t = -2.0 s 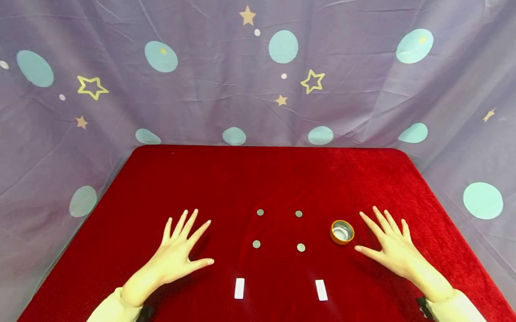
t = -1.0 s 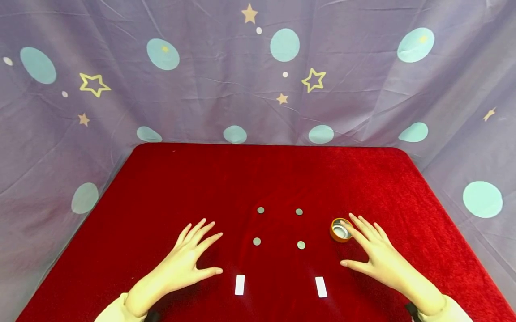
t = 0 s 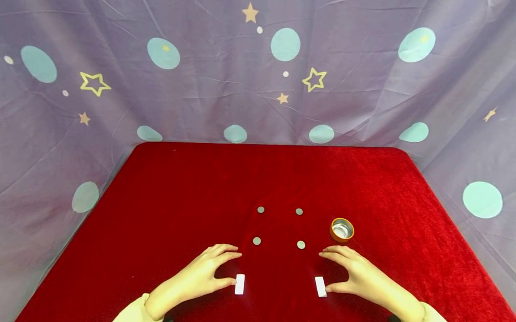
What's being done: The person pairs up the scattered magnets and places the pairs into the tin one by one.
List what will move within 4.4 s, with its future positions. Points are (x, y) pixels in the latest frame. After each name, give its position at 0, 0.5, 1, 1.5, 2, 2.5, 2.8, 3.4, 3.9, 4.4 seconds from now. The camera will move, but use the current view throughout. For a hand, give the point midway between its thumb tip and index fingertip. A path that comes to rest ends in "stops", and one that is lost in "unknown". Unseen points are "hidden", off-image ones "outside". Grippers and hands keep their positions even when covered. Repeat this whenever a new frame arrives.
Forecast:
rectangular silver magnet: (239, 284) (239, 284) (239, 284) (240, 284) (239, 285) (241, 286) (245, 285) (255, 287) (263, 287) (267, 288)
rectangular silver magnet: (321, 286) (321, 286) (321, 286) (320, 286) (320, 286) (318, 286) (315, 286) (306, 285) (299, 286) (294, 286)
left hand: (233, 268) (235, 277) (237, 284) (236, 285) (235, 287) (236, 287) (240, 289) (249, 289) (258, 290) (262, 291)
right hand: (317, 272) (313, 284) (312, 288) (313, 289) (314, 289) (312, 288) (308, 288) (300, 287) (294, 288) (289, 289)

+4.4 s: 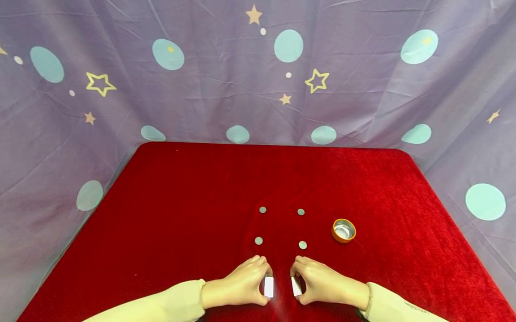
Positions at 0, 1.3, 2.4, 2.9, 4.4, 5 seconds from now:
rectangular silver magnet: (268, 287) (278, 289) (280, 290) (280, 292) (277, 252) (292, 239)
rectangular silver magnet: (296, 285) (287, 287) (288, 289) (289, 291) (285, 249) (300, 238)
left hand: (263, 290) (270, 292) (272, 292) (275, 290) (272, 248) (287, 237)
right hand: (291, 289) (282, 290) (282, 291) (281, 290) (320, 246) (336, 231)

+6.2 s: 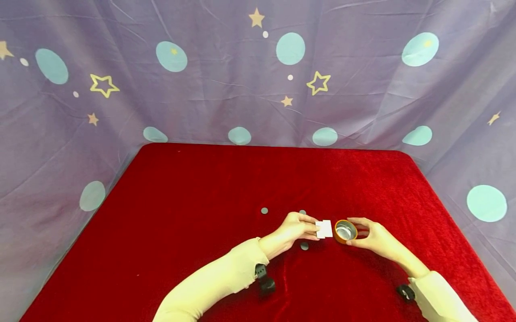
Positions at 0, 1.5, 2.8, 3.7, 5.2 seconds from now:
rectangular silver magnet: (320, 230) (339, 232) hidden hidden hidden
rectangular silver magnet: (327, 228) (346, 231) hidden hidden hidden
left hand: (314, 226) (334, 229) (331, 231) (327, 228) (269, 237)
right hand: (342, 231) (341, 233) (340, 232) (341, 232) (308, 237)

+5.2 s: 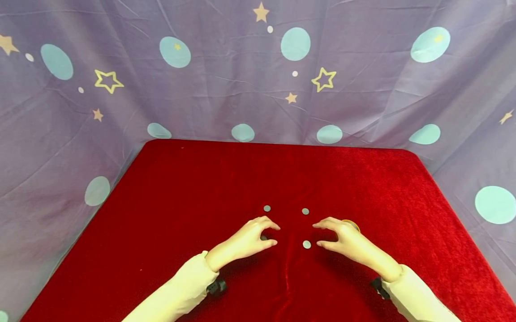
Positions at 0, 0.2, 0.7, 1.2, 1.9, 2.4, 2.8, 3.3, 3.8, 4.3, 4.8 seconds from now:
round silver magnet: (264, 239) (264, 239) (264, 239) (264, 239) (263, 240) (264, 240) (269, 240) (275, 241) (278, 240) stops
round silver magnet: (306, 244) (306, 244) (306, 244) (306, 244) (306, 245) (307, 245) (304, 244) (298, 243) (292, 241) (289, 241) (288, 241)
left hand: (272, 236) (266, 237) (257, 240) (258, 241) (259, 242) (260, 241) (265, 242) (271, 242) (274, 242) stops
right hand: (311, 236) (307, 238) (301, 245) (300, 246) (301, 247) (301, 247) (298, 246) (291, 245) (287, 243) stops

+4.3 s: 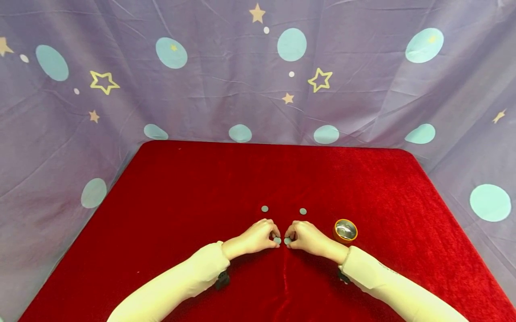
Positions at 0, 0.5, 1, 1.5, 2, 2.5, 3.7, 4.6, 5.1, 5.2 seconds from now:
round silver magnet: (277, 241) (279, 241) (279, 241) (280, 240) (280, 241) (280, 240) (281, 240) (289, 235) (306, 229) (308, 228)
round silver magnet: (287, 241) (286, 241) (287, 242) (287, 241) (286, 241) (287, 243) (286, 243) (295, 237) (312, 230) (315, 229)
left hand: (273, 242) (274, 243) (275, 242) (279, 242) (281, 244) (281, 244) (279, 243) (288, 239) (304, 232) (307, 231)
right hand: (282, 243) (281, 243) (282, 242) (298, 240) (316, 238) (331, 233) (342, 229) stops

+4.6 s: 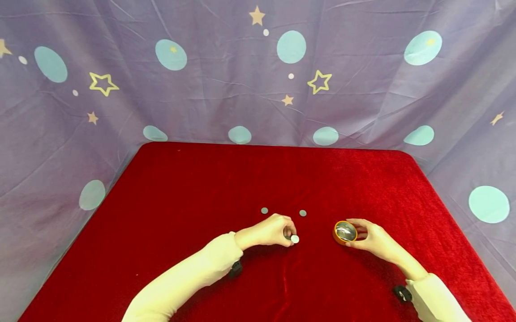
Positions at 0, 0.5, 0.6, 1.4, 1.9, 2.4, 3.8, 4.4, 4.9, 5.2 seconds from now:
round silver magnet: (289, 237) (306, 230) (308, 229) (326, 226) (333, 226) (340, 227) hidden hidden hidden hidden
round silver magnet: (295, 239) (312, 232) (315, 231) (331, 228) (338, 227) (347, 229) hidden hidden hidden hidden
left hand: (287, 240) (304, 233) (307, 233) (324, 229) (331, 229) (339, 232) (311, 225) (286, 217) (270, 212) (263, 210)
right hand: (341, 233) (340, 233) (341, 233) (339, 234) (340, 234) (340, 233) (334, 225) (313, 215) (303, 213) (302, 212)

